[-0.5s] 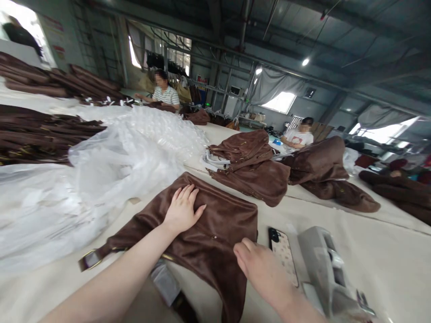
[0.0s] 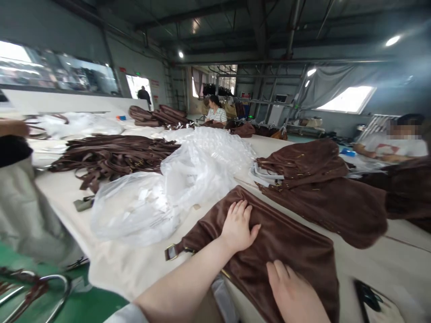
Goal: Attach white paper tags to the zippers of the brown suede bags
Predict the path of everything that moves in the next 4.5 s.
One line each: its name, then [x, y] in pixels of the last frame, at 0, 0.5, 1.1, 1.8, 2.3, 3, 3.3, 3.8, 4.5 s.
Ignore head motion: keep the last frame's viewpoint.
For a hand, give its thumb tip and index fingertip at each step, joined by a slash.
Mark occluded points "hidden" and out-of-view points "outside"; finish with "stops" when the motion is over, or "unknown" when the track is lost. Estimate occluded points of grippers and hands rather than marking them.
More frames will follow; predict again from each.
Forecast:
brown suede bag: [266, 244] [266, 244] [266, 244] [281, 243] [276, 230] [289, 224] [291, 225] [292, 225] [303, 231]
left hand: [259, 226]/[253, 207] [259, 226]/[253, 206] [261, 223]/[257, 207] [245, 212]/[245, 205] [220, 224]/[216, 230] unknown

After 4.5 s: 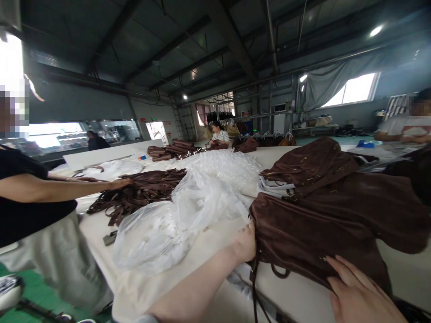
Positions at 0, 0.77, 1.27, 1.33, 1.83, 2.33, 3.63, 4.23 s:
brown suede bag: [311, 240] [312, 242] [320, 248] stops
white paper strip: hidden hidden [209, 226] [211, 231] [279, 314] [231, 301] [196, 282] outside
left hand: [256, 243]/[252, 222] [230, 255]/[229, 261] [209, 238]/[203, 244] [213, 245]/[208, 248] [249, 288]/[257, 291] [236, 255]/[237, 274] [221, 240]/[215, 253] [224, 301]/[216, 312]
right hand: [328, 288]/[322, 278] [316, 284]/[305, 258] [314, 282]/[304, 256] [306, 286]/[299, 255] [275, 317]/[258, 306] [271, 303]/[262, 308] [242, 269]/[244, 277] [256, 259]/[257, 257]

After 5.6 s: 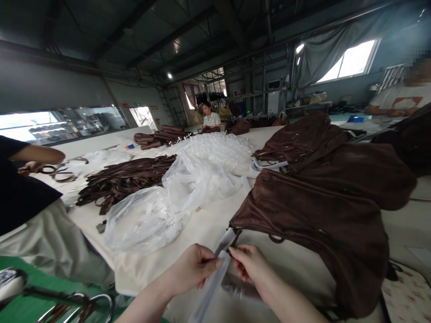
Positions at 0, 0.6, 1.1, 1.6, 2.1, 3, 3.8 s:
white paper strip: [211, 290] [220, 274] [223, 270] [221, 268] [221, 265] [219, 276] [234, 240]
left hand: [224, 263]/[207, 279] [231, 246]/[218, 254] [237, 234]/[232, 246] [237, 230]/[238, 241] [235, 231]/[236, 241] [232, 233]/[234, 238] [233, 243]/[239, 237]
right hand: [228, 247]/[235, 258] [246, 238]/[246, 230] [245, 239]/[244, 230] unknown

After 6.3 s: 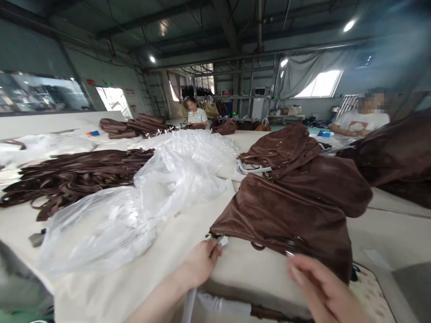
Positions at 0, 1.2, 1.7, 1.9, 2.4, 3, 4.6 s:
white paper strip: [191, 298] [188, 286] [181, 284] [179, 285] [186, 286] [218, 239] [213, 279]
left hand: [216, 246]/[219, 256] [217, 238]/[214, 250] [216, 237]/[212, 260] [216, 234]/[211, 263] [217, 231]/[213, 263] [216, 245]/[217, 253] [220, 256]/[232, 281]

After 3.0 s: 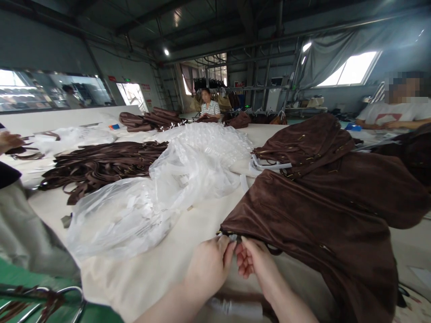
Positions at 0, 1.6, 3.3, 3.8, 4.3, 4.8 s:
brown suede bag: [311, 224] [311, 224] hidden [276, 197] [274, 233] [299, 236]
white paper strip: [233, 239] [229, 283] hidden hidden hidden hidden
left hand: [231, 245]/[231, 253] [237, 259]/[251, 290] [214, 221]/[221, 223] [224, 229]/[230, 226] [213, 217]/[213, 206] [243, 250]/[243, 219]

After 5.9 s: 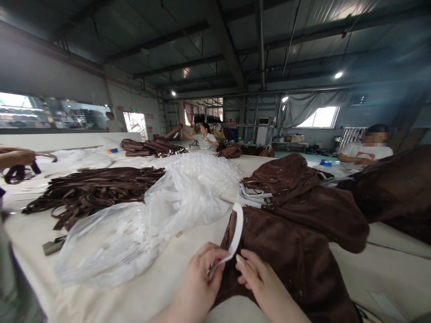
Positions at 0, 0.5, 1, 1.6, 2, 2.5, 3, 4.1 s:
brown suede bag: [283, 258] [283, 258] [283, 258] [276, 255] [275, 258] [279, 259] [277, 260] [273, 255]
white paper strip: [237, 233] [242, 262] [230, 271] [201, 293] [197, 296] [200, 298] [199, 311] [207, 306]
left hand: [224, 263]/[231, 260] [240, 238]/[236, 234] [225, 230]/[229, 241] [234, 260]/[227, 267] [232, 279]/[219, 284] [237, 282]/[230, 287] [240, 314]/[230, 315] [242, 298]/[237, 307]
right hand: [240, 258]/[236, 259] [238, 257]/[225, 283] [228, 272]/[218, 304] [246, 271]/[250, 273] [263, 304]/[263, 288] [277, 319]/[266, 301] outside/[272, 315] [289, 273]/[295, 270]

